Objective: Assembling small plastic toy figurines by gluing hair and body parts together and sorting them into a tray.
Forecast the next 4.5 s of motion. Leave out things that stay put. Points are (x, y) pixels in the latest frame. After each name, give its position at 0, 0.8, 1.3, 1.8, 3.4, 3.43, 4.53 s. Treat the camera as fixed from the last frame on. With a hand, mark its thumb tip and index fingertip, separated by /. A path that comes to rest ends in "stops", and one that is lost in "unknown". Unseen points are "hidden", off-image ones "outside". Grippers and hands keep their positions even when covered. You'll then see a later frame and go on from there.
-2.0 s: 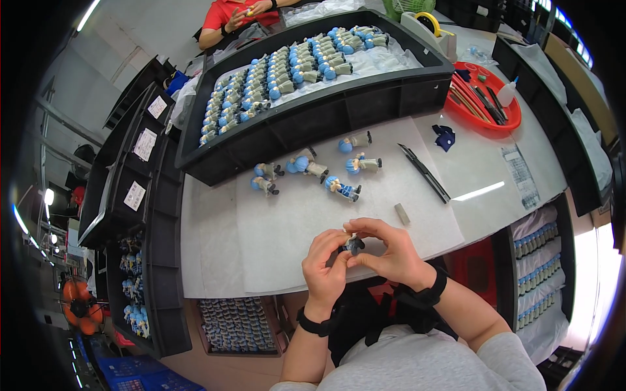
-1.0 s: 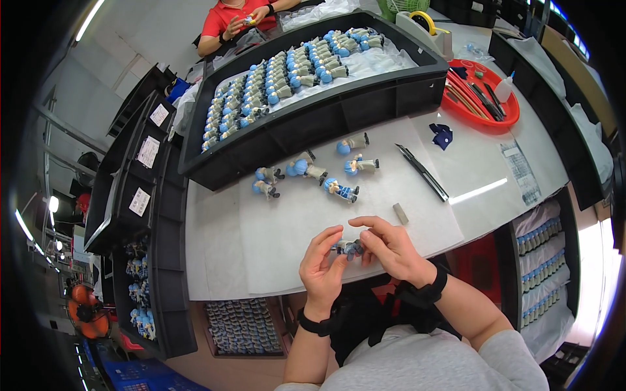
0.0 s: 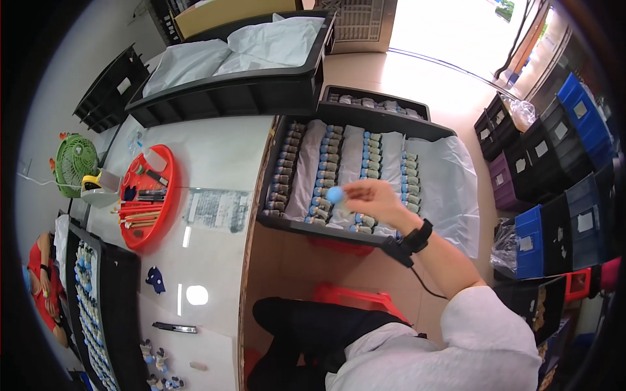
blue-haired toy figurine: (341, 197) (413, 147) (414, 150) (414, 150) (414, 150) (414, 150) hidden
right hand: (351, 204)/(344, 192) (416, 152)/(413, 147) (422, 162)/(414, 158) (421, 227)/(411, 227) (413, 167)/(411, 167) (414, 167)/(412, 167) (227, 387)/(215, 385)

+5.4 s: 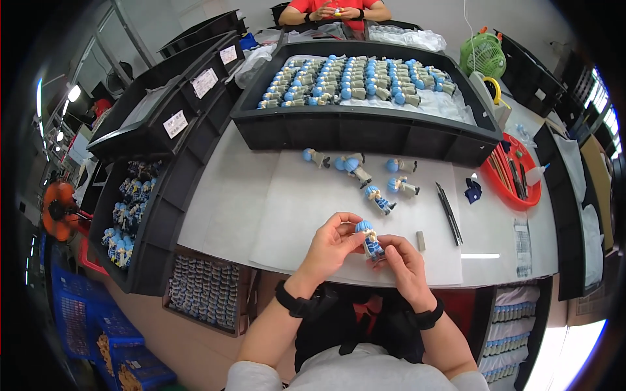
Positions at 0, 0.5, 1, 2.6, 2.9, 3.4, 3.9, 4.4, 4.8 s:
blue-haired toy figurine: (370, 239) (374, 240) (375, 239) (383, 239) (381, 238) (382, 241) (375, 241) stops
left hand: (364, 234)/(363, 221) (362, 230)/(366, 221) (361, 231)/(369, 220) (375, 246)/(377, 229) (366, 242)/(371, 225) (368, 294)/(373, 269) (306, 375)/(326, 365) (341, 364)/(368, 359) (339, 371)/(368, 369)
right hand: (390, 247)/(379, 239) (390, 251)/(381, 241) (393, 251)/(387, 237) (384, 262)/(402, 233) (384, 261)/(397, 233) (386, 254)/(395, 232) stops

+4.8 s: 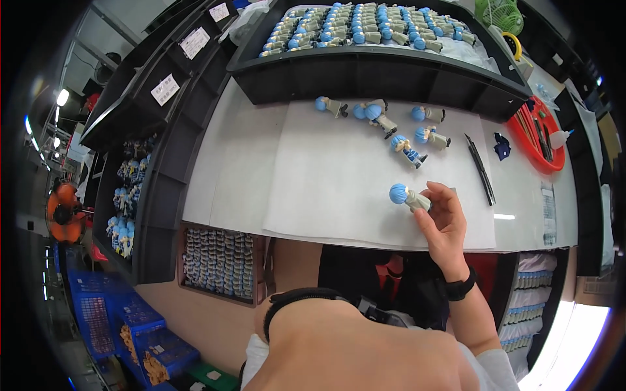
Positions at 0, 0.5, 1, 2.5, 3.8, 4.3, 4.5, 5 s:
left hand: outside/(439, 389) outside outside (520, 380)/outside unknown

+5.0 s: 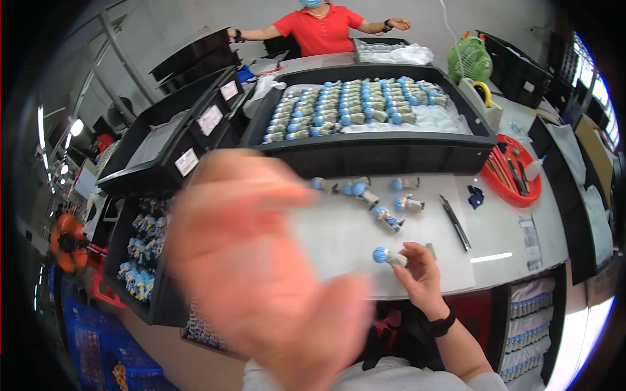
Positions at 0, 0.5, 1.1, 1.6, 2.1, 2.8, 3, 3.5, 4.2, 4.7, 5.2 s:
blue-haired toy figurine: (390, 257) (385, 255) (382, 262) (396, 253) (399, 256) (394, 256) (389, 259) (416, 253) (540, 367) (535, 362) (539, 361)
left hand: (386, 324)/(212, 198) (189, 330)/(146, 179) unknown
right hand: (397, 270)/(406, 244) (391, 269)/(400, 244) (392, 272)/(401, 247) (400, 266)/(410, 242) (402, 269)/(412, 244) (398, 268)/(407, 243) (394, 271)/(403, 246) (427, 267)/(435, 243) (536, 372)/(539, 372) (533, 365)/(536, 363) outside

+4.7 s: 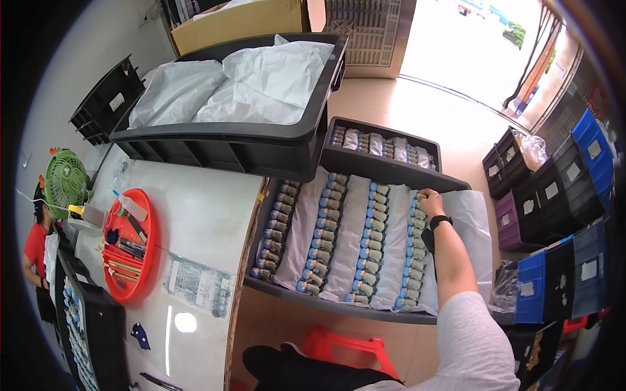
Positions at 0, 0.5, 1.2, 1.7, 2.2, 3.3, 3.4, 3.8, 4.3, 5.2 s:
white tissue paper sheet: (464, 244) (458, 253) (419, 261) (399, 256) outside stops
right hand: (423, 197)/(421, 192) (482, 232)/(493, 221) (397, 262)/(406, 234) (359, 268)/(367, 256) (419, 282)/(422, 260) (139, 378)/(130, 373) (139, 377)/(131, 373) outside outside outside

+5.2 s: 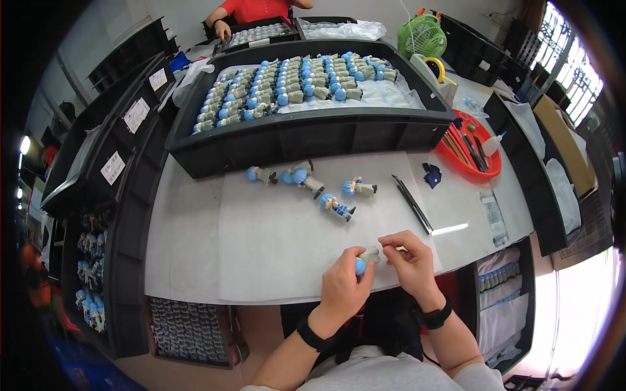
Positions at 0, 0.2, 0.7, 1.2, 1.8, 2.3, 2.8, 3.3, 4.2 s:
small gray and red sanding block: (384, 245) (382, 244) (378, 247) (377, 251) (368, 250) (376, 248) (375, 251) (373, 247) hidden
left hand: (372, 262)/(363, 252) (376, 262)/(366, 252) (377, 263)/(366, 253) (376, 263)/(366, 253) (369, 265)/(360, 257) (375, 265)/(366, 256) (374, 265)/(365, 256) (374, 264)/(364, 257) (367, 257)/(350, 248)
right hand: (386, 250)/(379, 241) (385, 246)/(379, 236) (381, 247)/(380, 235) (381, 248)/(382, 235) (374, 249)/(385, 236) (378, 246)/(392, 234) (376, 247)/(392, 236) (374, 244)/(389, 233) (367, 242)/(379, 234)

